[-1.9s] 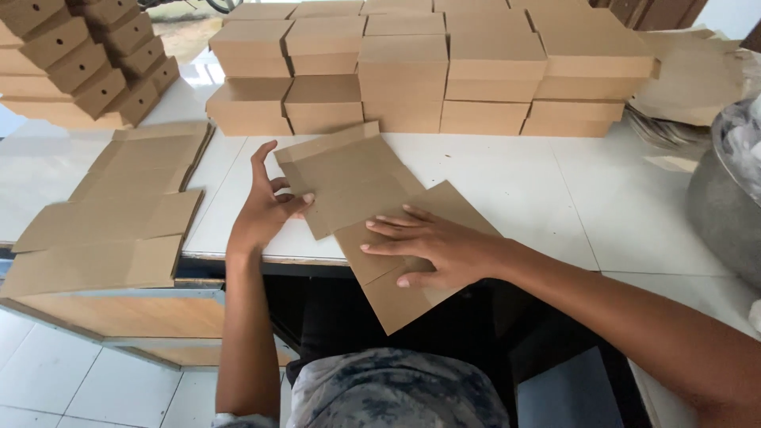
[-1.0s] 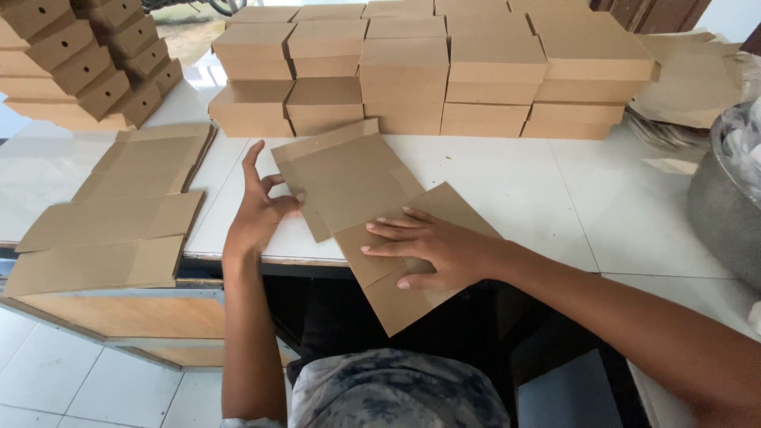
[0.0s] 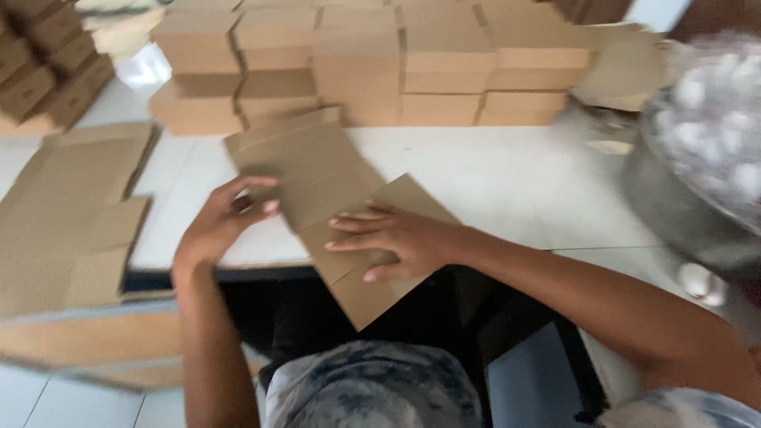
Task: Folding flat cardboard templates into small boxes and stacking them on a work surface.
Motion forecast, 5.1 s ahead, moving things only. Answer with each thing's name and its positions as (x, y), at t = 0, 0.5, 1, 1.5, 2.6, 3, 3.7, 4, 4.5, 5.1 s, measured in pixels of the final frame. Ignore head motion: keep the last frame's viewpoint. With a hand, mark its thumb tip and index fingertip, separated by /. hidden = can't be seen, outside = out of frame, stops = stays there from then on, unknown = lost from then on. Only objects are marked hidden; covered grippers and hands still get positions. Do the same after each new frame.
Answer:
left hand: (274, 208)/(276, 182) (277, 209)/(280, 191) (276, 208)/(279, 192) (313, 204)/(302, 177) (298, 205)/(285, 177) (285, 221)/(266, 183) (280, 212)/(246, 166) (281, 207)/(277, 174) (282, 192)/(287, 175) (293, 197)/(273, 175)

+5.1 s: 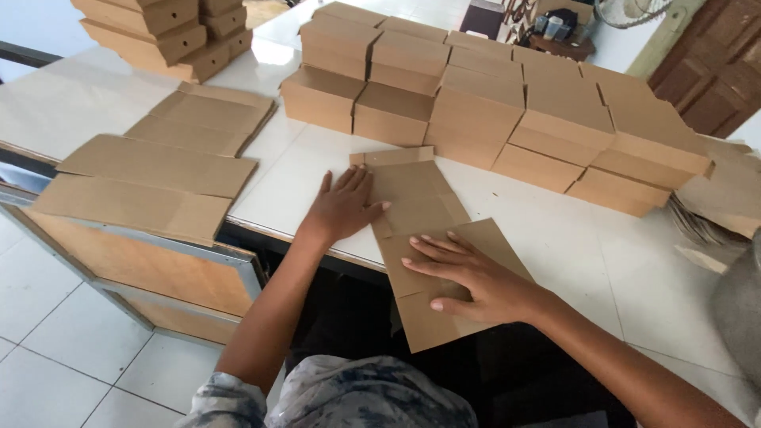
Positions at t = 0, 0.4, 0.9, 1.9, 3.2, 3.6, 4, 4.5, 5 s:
brown cardboard box template: (426, 238) (427, 241) (429, 242) (428, 243) (433, 249) (432, 250) (432, 250) (438, 248) (442, 248)
left hand: (387, 203)/(370, 176) (390, 197)/(371, 172) (374, 195)/(357, 167) (369, 198)/(367, 174) (372, 155)/(373, 155) (367, 163)/(370, 159) (378, 135)/(379, 136) (431, 184)/(431, 171) (451, 178)/(456, 154)
right hand: (430, 307)/(403, 266) (430, 311)/(404, 270) (431, 312)/(405, 272) (430, 314)/(404, 273) (433, 305)/(405, 269) (432, 308)/(406, 272) (431, 309)/(405, 271) (439, 298)/(415, 274) (439, 279)/(426, 269)

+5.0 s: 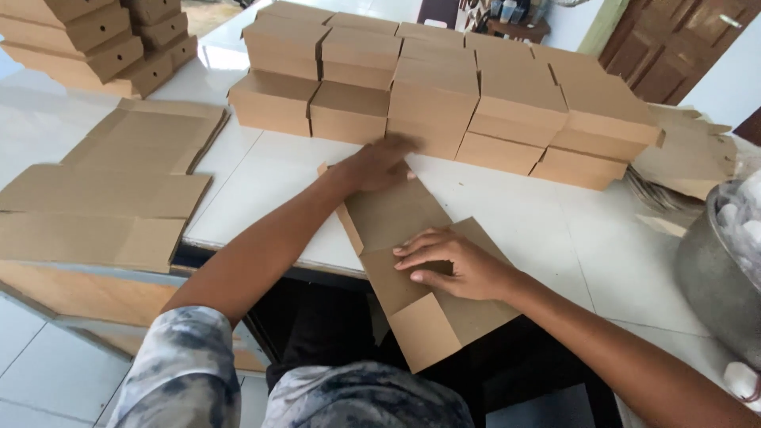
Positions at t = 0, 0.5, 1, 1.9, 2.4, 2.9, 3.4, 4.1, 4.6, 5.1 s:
left hand: (416, 172)/(420, 147) (403, 157)/(408, 150) (386, 161)/(398, 153) (391, 149)/(394, 152) (382, 172)/(387, 165) (381, 170)/(383, 164) (379, 165)/(383, 160) (385, 172)/(415, 167) (392, 176)/(402, 171) (399, 180)/(394, 181)
right hand: (409, 278)/(396, 269) (410, 271)/(400, 267) (417, 268)/(419, 264) stops

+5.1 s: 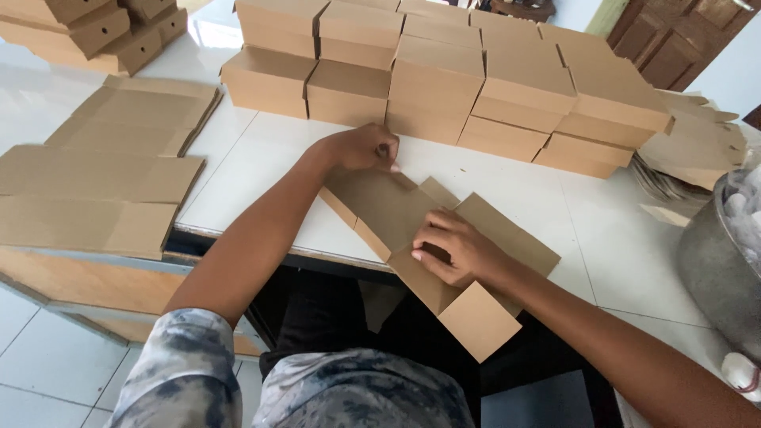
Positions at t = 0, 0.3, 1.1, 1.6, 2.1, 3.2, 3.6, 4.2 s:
right hand: (416, 254)/(417, 250) (433, 225)/(435, 219) (449, 211)/(444, 183) (449, 213)/(428, 201) (439, 218)/(426, 208) (435, 224)/(417, 202) (436, 225)/(420, 207) (450, 213)/(451, 218)

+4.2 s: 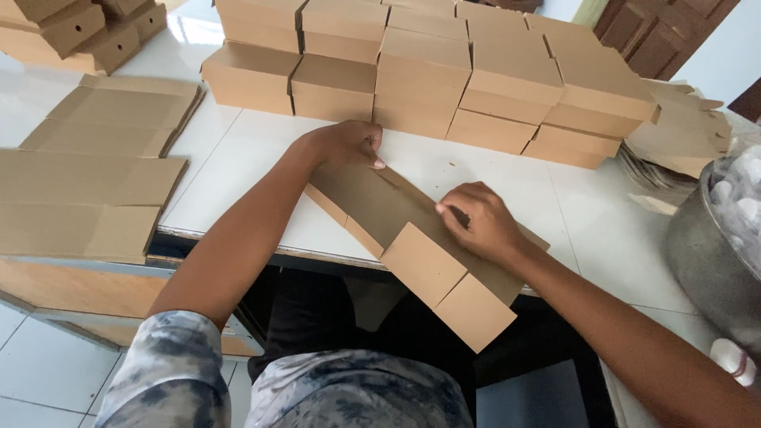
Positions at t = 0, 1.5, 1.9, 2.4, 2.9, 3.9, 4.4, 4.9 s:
brown cardboard box template: (415, 229) (405, 216) (404, 216) (404, 219) (405, 222) (400, 219) (391, 213) (386, 209)
left hand: (382, 164)/(374, 153) (375, 127)/(348, 131) (373, 141)/(348, 139) (371, 143)/(348, 142) (375, 145)/(348, 144) (367, 144)/(340, 142) (352, 140)/(327, 140) (347, 134)/(325, 134)
right hand: (440, 207)/(441, 212) (447, 196)/(463, 160) (449, 202)/(431, 193) (424, 222)/(420, 206) (424, 230)/(396, 199) (425, 234)/(396, 209) (468, 199)/(472, 198) (455, 201)/(461, 184)

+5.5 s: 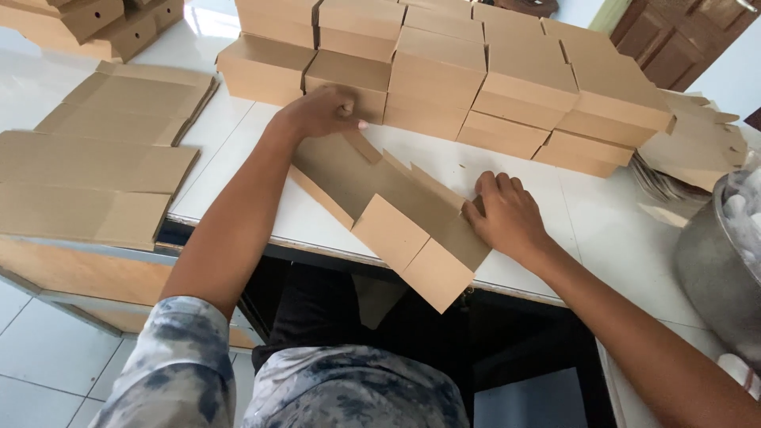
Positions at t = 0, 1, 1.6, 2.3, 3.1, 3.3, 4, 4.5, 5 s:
brown cardboard box template: (391, 204) (384, 208) (374, 225) (366, 229) (362, 215) (363, 203) (365, 217) stops
left hand: (364, 123)/(343, 118) (358, 124)/(342, 119) (374, 144)/(354, 135) (368, 145)/(355, 140) (352, 102)/(359, 100) (355, 70)/(359, 49) (399, 302)/(398, 236) (384, 287)/(369, 247) (396, 343)/(375, 247)
right hand: (469, 203)/(481, 195) (473, 187)/(477, 182) (476, 193)/(411, 184) (389, 293)/(370, 240) (396, 285)/(377, 239) (404, 270)/(385, 218) (402, 256)/(391, 210) (429, 303)/(390, 229) (408, 314)/(373, 260)

